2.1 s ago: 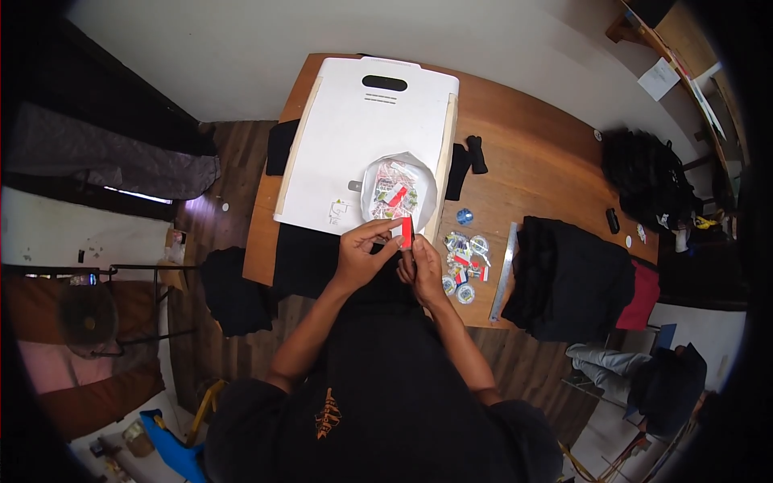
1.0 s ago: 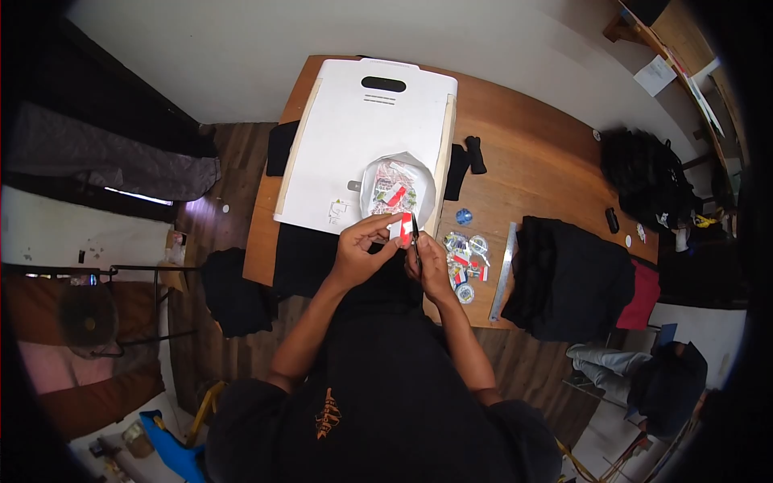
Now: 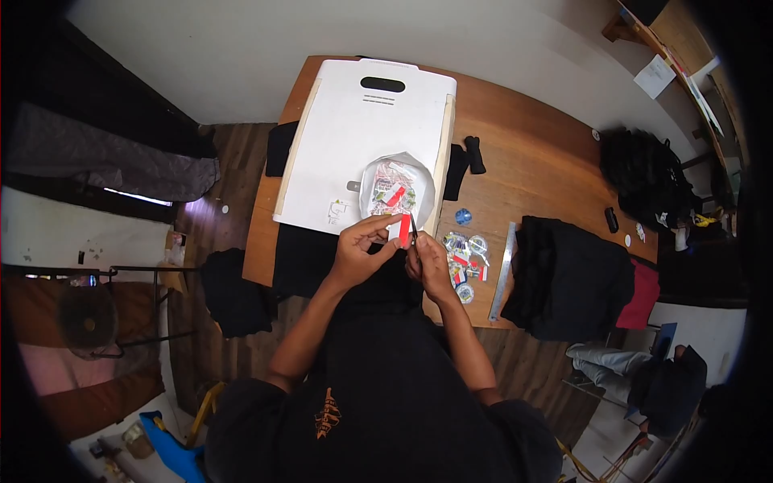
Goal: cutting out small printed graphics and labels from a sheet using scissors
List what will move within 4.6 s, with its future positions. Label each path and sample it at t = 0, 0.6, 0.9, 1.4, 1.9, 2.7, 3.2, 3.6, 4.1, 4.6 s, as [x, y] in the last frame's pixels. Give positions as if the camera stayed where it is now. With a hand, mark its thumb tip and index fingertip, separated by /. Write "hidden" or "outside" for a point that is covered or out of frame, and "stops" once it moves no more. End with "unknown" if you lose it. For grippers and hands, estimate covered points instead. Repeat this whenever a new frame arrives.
red and white flag label: [402, 229] [401, 230] [400, 229] [400, 227] [402, 229] [404, 226] [390, 248] [382, 250] [374, 232] [370, 221]
black thread snips: [415, 235] [415, 235] [416, 235] [411, 238] [413, 241] [436, 215] [418, 240] [415, 251] [452, 227] [450, 232]
left hand: [393, 242]/[394, 214] [392, 242]/[394, 214] [391, 241]/[391, 213] [393, 240]/[392, 211] [394, 243]/[394, 212] [395, 240]/[397, 214] [380, 256]/[383, 242] [368, 251]/[364, 229] [366, 237]/[365, 216] [360, 222]/[365, 209]
right hand: [418, 232]/[401, 244] [417, 233]/[402, 245] [420, 233]/[401, 245] [414, 237]/[397, 249] [414, 235]/[399, 248] [429, 217]/[413, 213] [394, 236]/[393, 236] [387, 251]/[389, 252] [431, 219]/[445, 216] [435, 226]/[450, 215]

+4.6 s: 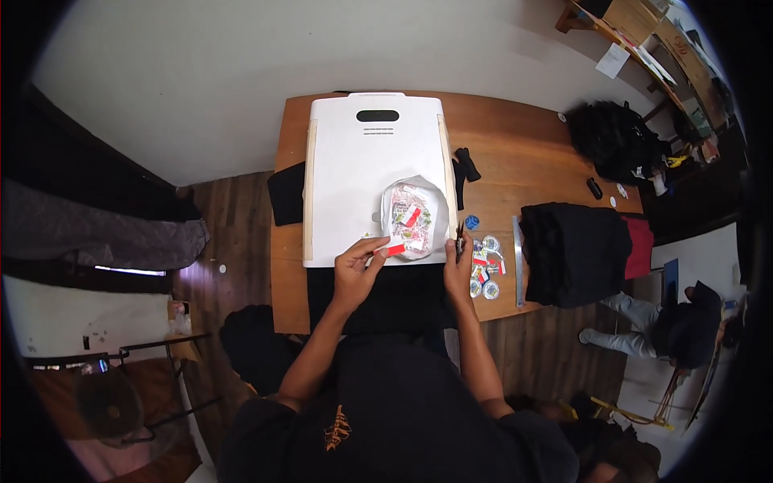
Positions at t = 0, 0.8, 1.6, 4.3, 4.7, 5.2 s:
black thread snips: [460, 239] [445, 255] [444, 243] [412, 257] stops
right hand: [447, 237]/[456, 224] [444, 255]/[428, 253] [423, 248]/[435, 246] [413, 262]/[397, 273] [421, 258]/[400, 268] [415, 259]/[397, 266]

